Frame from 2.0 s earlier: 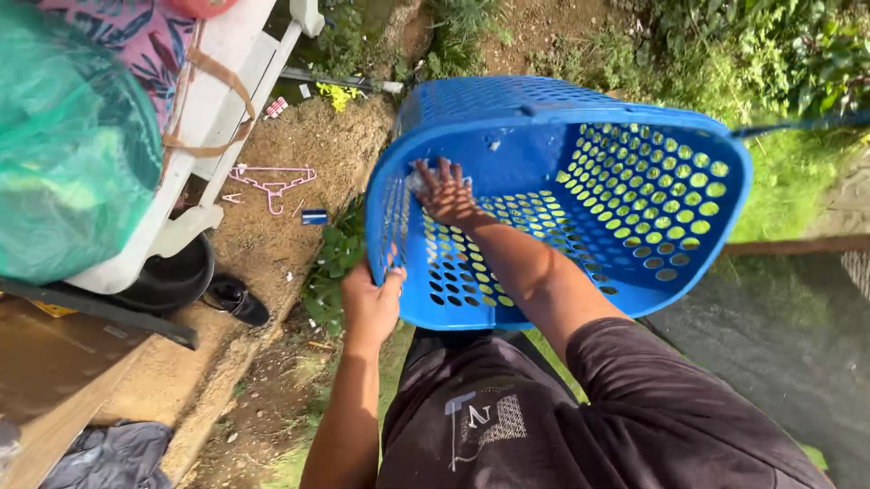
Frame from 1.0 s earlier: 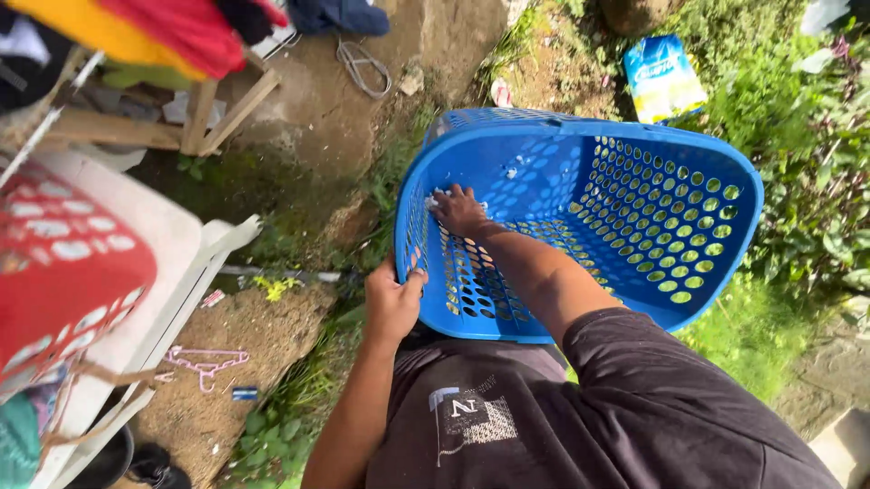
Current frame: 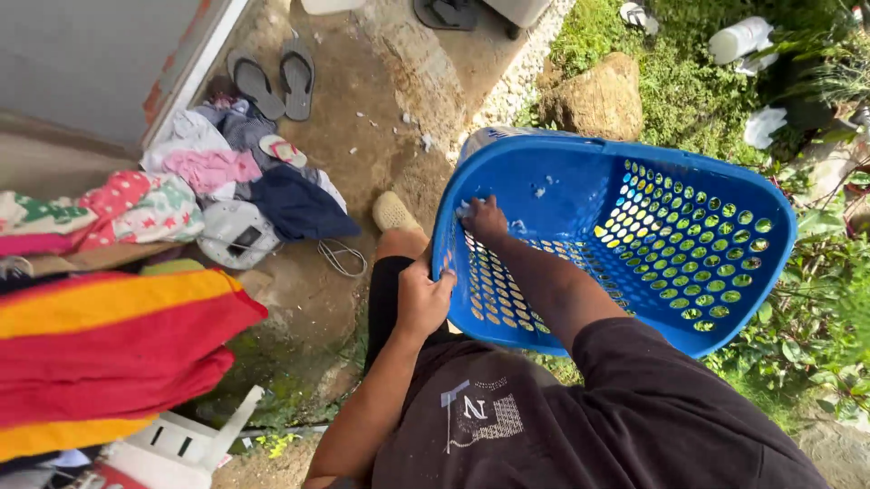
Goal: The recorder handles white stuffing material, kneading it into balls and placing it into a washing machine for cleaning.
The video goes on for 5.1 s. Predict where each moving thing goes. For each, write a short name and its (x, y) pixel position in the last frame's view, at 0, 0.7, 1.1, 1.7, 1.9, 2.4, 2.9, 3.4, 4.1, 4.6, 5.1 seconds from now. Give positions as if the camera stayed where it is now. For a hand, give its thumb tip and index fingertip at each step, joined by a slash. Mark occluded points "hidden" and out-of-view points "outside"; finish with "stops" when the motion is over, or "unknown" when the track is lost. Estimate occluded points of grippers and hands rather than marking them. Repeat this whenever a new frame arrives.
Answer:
blue laundry basket: (605, 242) outside outside outside outside outside outside outside outside outside outside
small white stuffing clump: (468, 211) (355, 22) outside outside outside outside outside outside outside outside outside
left hand: (450, 269)/(452, 247) outside outside outside outside outside outside outside outside outside outside
right hand: (463, 221)/(469, 201) (333, 11)/(340, 24) outside outside outside outside outside outside outside outside outside

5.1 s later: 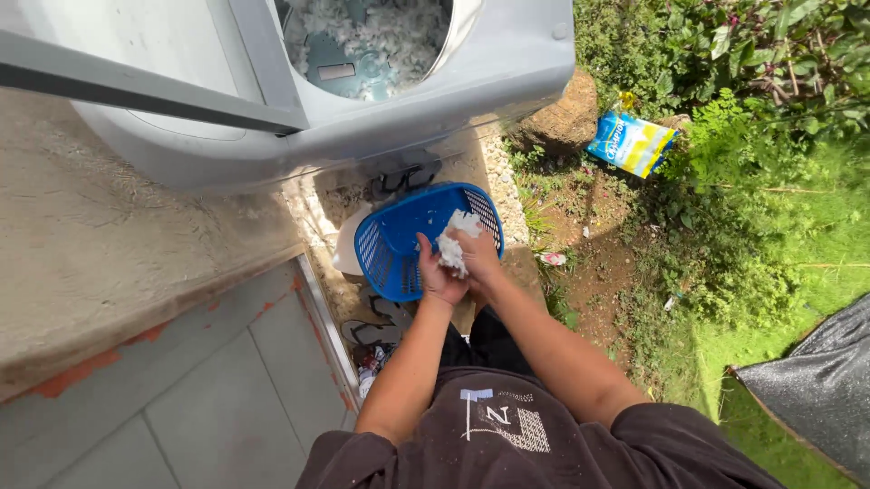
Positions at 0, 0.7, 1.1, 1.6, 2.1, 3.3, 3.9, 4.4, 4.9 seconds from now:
small white stuffing clump: (457, 243) (479, 281) (486, 301) (486, 308) (482, 333) (536, 338) (606, 318) (816, 388) outside
left hand: (420, 232)/(456, 229) (426, 261)/(475, 240) (453, 304)/(479, 265) (487, 341)/(494, 318) (467, 319)/(475, 319) (566, 317)/(570, 334) (641, 299)/(637, 322) (868, 383)/(867, 364) outside
right hand: (450, 229)/(449, 226) (475, 293)/(495, 255) (472, 306)/(484, 279) (476, 304)/(497, 249) (515, 324)/(496, 267) (573, 297)/(544, 319) (616, 273)/(585, 283) (864, 363)/(816, 309) outside

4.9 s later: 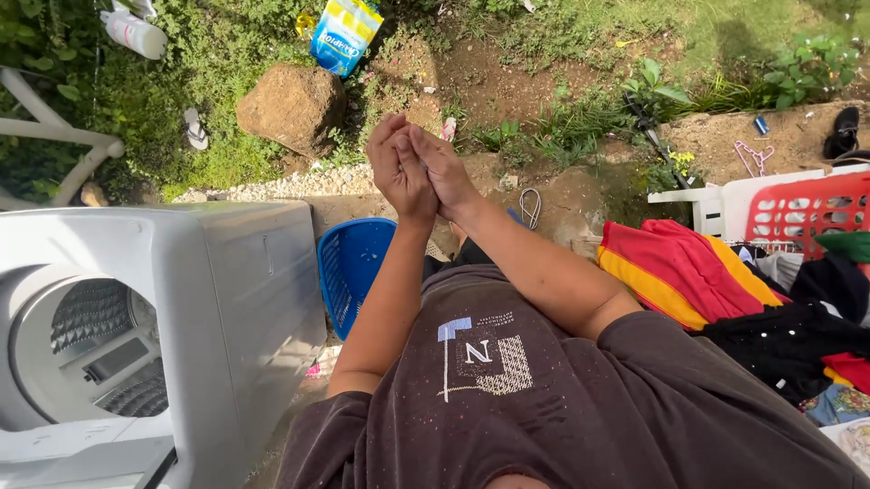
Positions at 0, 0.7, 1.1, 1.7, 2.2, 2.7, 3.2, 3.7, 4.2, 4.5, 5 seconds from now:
small white stuffing clump: (406, 163) outside outside outside outside outside outside outside outside outside outside
left hand: (403, 133)/(411, 127) outside outside outside outside outside outside outside outside outside outside
right hand: (418, 130)/(393, 138) outside outside outside outside outside outside outside outside outside outside

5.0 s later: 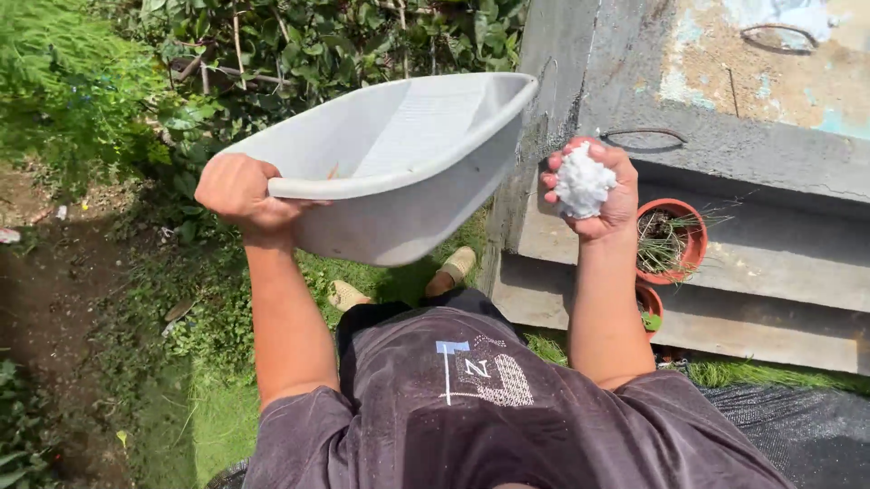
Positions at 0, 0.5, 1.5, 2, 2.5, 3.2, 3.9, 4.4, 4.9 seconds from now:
small white stuffing clump: (583, 182) (257, 238) outside outside outside outside outside outside outside
white washboard basin: (381, 163) (63, 324) outside outside outside outside outside outside outside
left hand: (332, 184)/(269, 183) (41, 398)/outside outside outside outside outside outside outside outside
right hand: (597, 145)/(574, 148) (132, 253)/(136, 256) outside outside outside outside outside outside outside

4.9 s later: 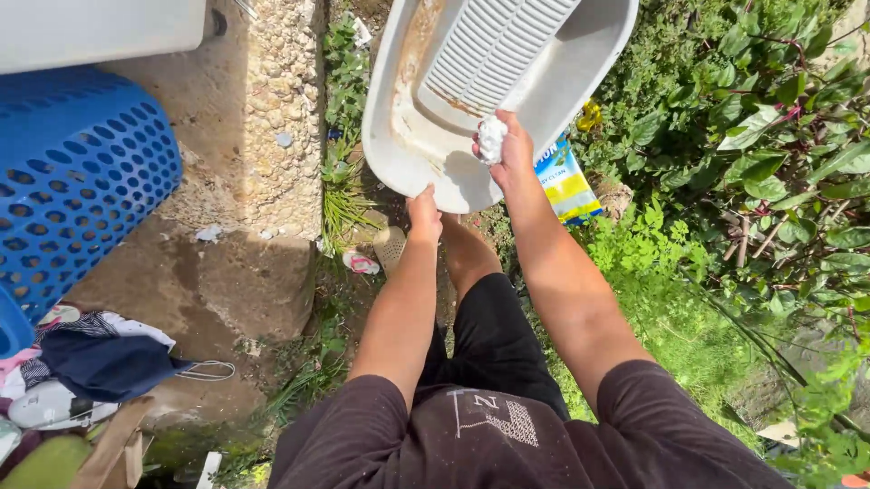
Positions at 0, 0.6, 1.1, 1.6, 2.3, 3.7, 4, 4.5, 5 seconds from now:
small white stuffing clump: (491, 139) (442, 141) stops
white washboard basin: (496, 82) (501, 74) (512, 67) (511, 37) stops
left hand: (432, 182)/(418, 178) (433, 185)/(426, 178) (425, 185)/(430, 191) (272, 283)/(290, 250) unknown
right hand: (500, 108)/(492, 116) (467, 115)/(473, 116) (443, 152)/(452, 148) (375, 242)/(370, 223) unknown

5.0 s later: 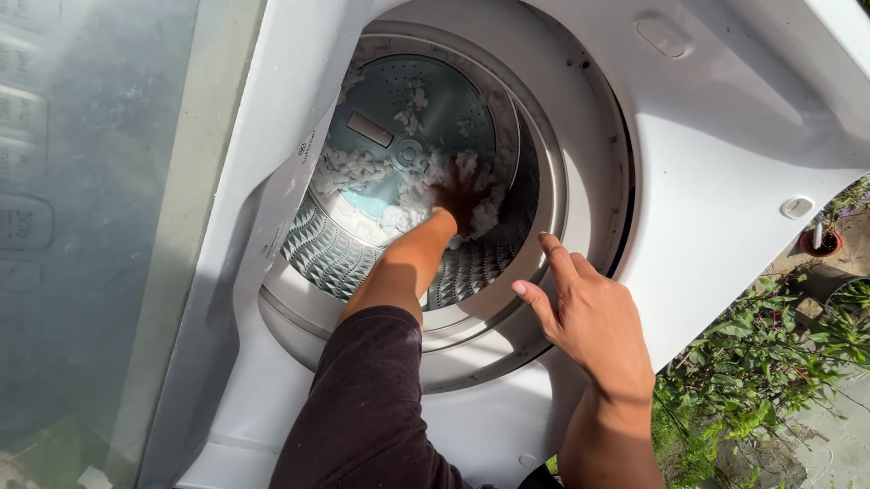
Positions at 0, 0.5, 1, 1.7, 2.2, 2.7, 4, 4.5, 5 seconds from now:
large white stuffing clump: (449, 201) (427, 222) (456, 242) outside outside (610, 393) hidden hidden hidden
left hand: (466, 236)/(490, 190) (442, 244)/(430, 222) (469, 240)/(460, 224) outside outside (598, 391)/(610, 377) (615, 414)/(623, 405) outside (466, 354)/(466, 334)
right hand: (515, 282)/(547, 233) (510, 283)/(543, 231) (530, 343)/(566, 288) outside outside (621, 406)/(622, 391) (633, 413)/(629, 396) outside (545, 353)/(552, 332)

